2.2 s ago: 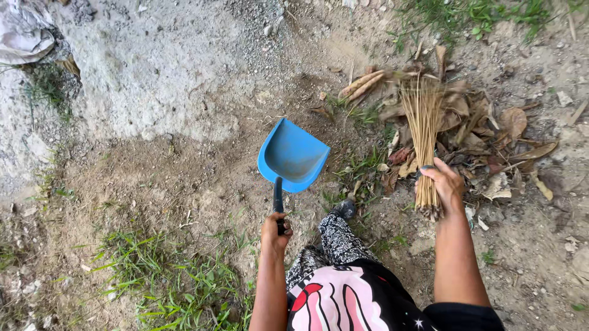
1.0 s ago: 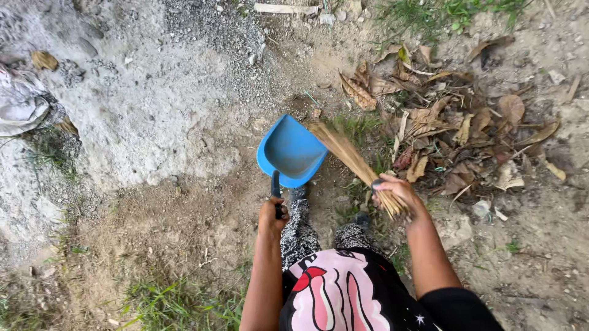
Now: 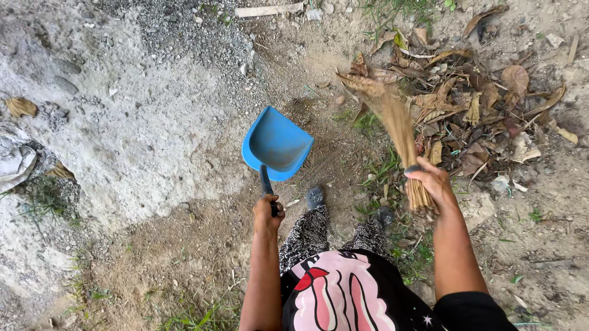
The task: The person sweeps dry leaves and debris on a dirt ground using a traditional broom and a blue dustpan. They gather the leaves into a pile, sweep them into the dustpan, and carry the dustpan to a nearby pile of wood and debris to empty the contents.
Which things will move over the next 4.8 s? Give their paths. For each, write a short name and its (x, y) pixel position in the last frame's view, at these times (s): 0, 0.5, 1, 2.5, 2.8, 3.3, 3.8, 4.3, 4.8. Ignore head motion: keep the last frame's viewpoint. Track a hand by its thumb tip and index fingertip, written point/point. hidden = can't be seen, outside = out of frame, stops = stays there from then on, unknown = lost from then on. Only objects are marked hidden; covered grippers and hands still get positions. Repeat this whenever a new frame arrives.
blue dustpan: (276, 146) (295, 137) (302, 113) (397, 38) (426, 38) (448, 26) (453, 22) stops
stick broom: (403, 143) (368, 148) (436, 113) (568, 101) (581, 172) (513, 141) (472, 83) (540, 117) (495, 68)
pile of dry leaves: (460, 115) (460, 115) (460, 115) (460, 115) (460, 115) (460, 115) (569, 8) outside outside
left hand: (275, 197)/(272, 199) (277, 187)/(276, 187) (278, 168)/(277, 169) (367, 77)/(362, 79) (392, 62)/(388, 63) (414, 38)/(410, 39) (424, 36)/(419, 37) (428, 26)/(424, 26) (418, 29)/(415, 29)
right hand: (410, 175)/(418, 158) (383, 166)/(386, 158) (413, 149)/(435, 128) (573, 152)/(582, 137) (553, 200)/(570, 200) (488, 152)/(500, 157) (444, 99)/(464, 99) (509, 127)/(531, 129) (475, 84)/(484, 86)

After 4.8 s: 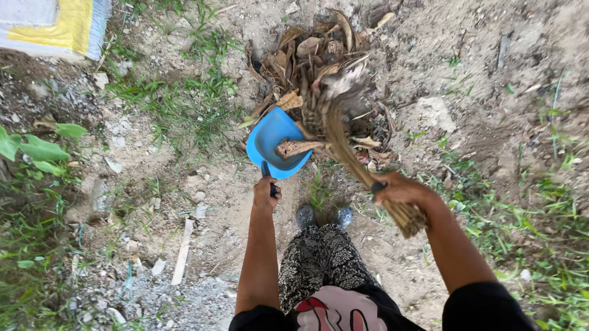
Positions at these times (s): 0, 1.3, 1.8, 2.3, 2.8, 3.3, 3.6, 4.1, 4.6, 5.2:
blue dustpan: (278, 145) (272, 146) (261, 146) (250, 165) (243, 165) (243, 168) (243, 168) (244, 150) (266, 127) (250, 114)
stick broom: (359, 170) (400, 141) (350, 184) (341, 207) (318, 175) (350, 187) (287, 182) (313, 194) (346, 176) (344, 137)
pile of dry leaves: (318, 90) (315, 89) (292, 87) (253, 123) (239, 129) (232, 133) (231, 129) (244, 110) (271, 86) (251, 69)
left hand: (274, 178)/(272, 180) (277, 178)/(275, 180) (260, 178)/(257, 180) (245, 179)/(244, 178) (244, 184)/(244, 185) (238, 186)/(239, 185) (245, 187)/(245, 188) (254, 188)/(251, 190) (270, 175)/(268, 174) (252, 144)/(249, 145)
right hand: (377, 206)/(370, 178) (410, 171)/(412, 149) (368, 215)/(357, 182) (363, 256)/(360, 210) (314, 200)/(320, 176) (349, 222)/(357, 183) (295, 211)/(300, 184) (318, 233)/(320, 191) (355, 220)/(359, 192) (358, 171)/(361, 157)

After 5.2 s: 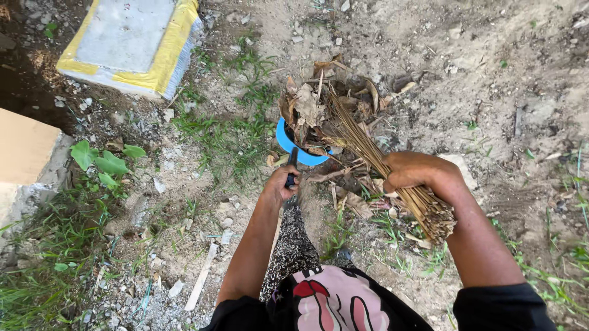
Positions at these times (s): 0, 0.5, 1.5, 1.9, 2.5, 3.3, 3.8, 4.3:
blue dustpan: (299, 147) (277, 94) outside outside outside outside outside outside
stick broom: (379, 163) (341, 92) outside outside outside outside outside outside
pile of dry leaves: (310, 111) (282, 53) outside outside outside outside outside outside
left hand: (297, 170)/(294, 172) (277, 127)/(273, 129) (267, 13)/(265, 19) outside outside outside outside outside
right hand: (390, 189)/(392, 180) (340, 116)/(349, 104) outside outside outside outside outside outside

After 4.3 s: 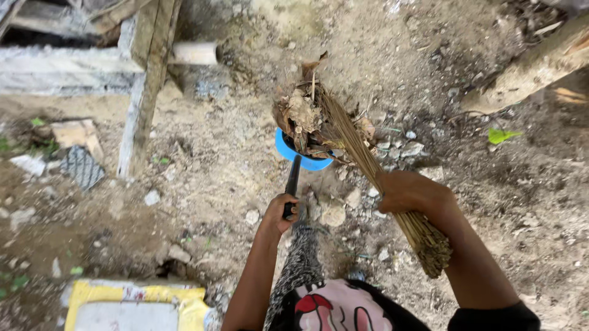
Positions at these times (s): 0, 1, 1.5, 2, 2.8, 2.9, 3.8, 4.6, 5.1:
blue dustpan: (302, 152) (333, 12) outside outside outside outside outside outside outside
stick broom: (377, 177) (396, 5) outside outside outside outside outside outside outside
pile of dry leaves: (307, 115) (344, 37) (361, 3) outside outside outside outside outside outside
left hand: (295, 198)/(291, 199) (316, 50)/(313, 54) outside/(336, 1) outside outside outside outside outside outside
right hand: (384, 202)/(383, 203) (400, 29)/(400, 27) outside outside outside outside outside outside outside

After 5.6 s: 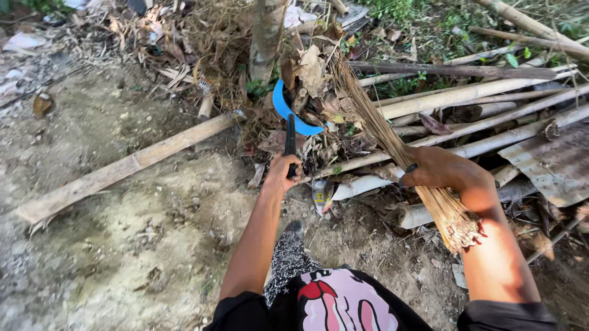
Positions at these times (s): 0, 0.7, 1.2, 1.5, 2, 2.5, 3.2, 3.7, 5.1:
blue dustpan: (296, 110) (285, 17) (288, 31) (299, 9) (349, 47) (394, 105) (438, 125) (425, 168) outside
stick broom: (400, 154) (331, 98) (343, 111) (342, 108) (359, 150) (382, 194) (467, 277) (542, 330) outside
pile of dry leaves: (314, 78) (310, 23) (307, 116) stops
left hand: (299, 161)/(292, 157) (277, 101)/(271, 76) (276, 113)/(267, 84) (278, 104)/(269, 80) (294, 105)/(295, 109) (330, 143)/(330, 147) (399, 206)/(397, 201) (417, 233)/(416, 236) (470, 324)/(466, 320)
right hand: (408, 186)/(404, 157) (332, 122)/(340, 105) (339, 120)/(344, 112) (339, 117)/(347, 106) (351, 162)/(355, 157) (378, 202)/(375, 206) (426, 249)/(427, 260) (474, 283)/(470, 284) outside

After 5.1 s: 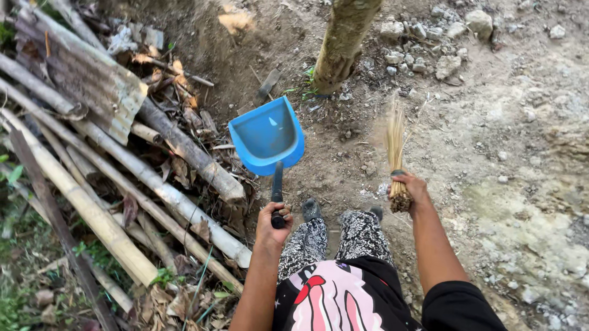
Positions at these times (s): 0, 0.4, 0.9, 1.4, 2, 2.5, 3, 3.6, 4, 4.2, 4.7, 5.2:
blue dustpan: (268, 137) (309, 124) (381, 110) (457, 67) (486, 9) outside outside outside outside outside outside outside
stick broom: (397, 156) (387, 149) (440, 118) (522, 94) (534, 60) (529, 26) (504, 13) outside outside outside outside outside
left hand: (280, 204)/(280, 205) (312, 189)/(311, 190) (377, 170)/(374, 172) (439, 134)/(436, 136) (464, 68)/(460, 72) (468, 20)/(461, 25) (467, 7)/(463, 11) outside outside outside outside outside
right hand: (394, 177)/(393, 169) (397, 167)/(395, 161) (447, 142)/(446, 135) (522, 121)/(518, 112) (528, 90)/(532, 83) (528, 50)/(530, 46) (507, 26)/(502, 26) outside outside outside outside outside

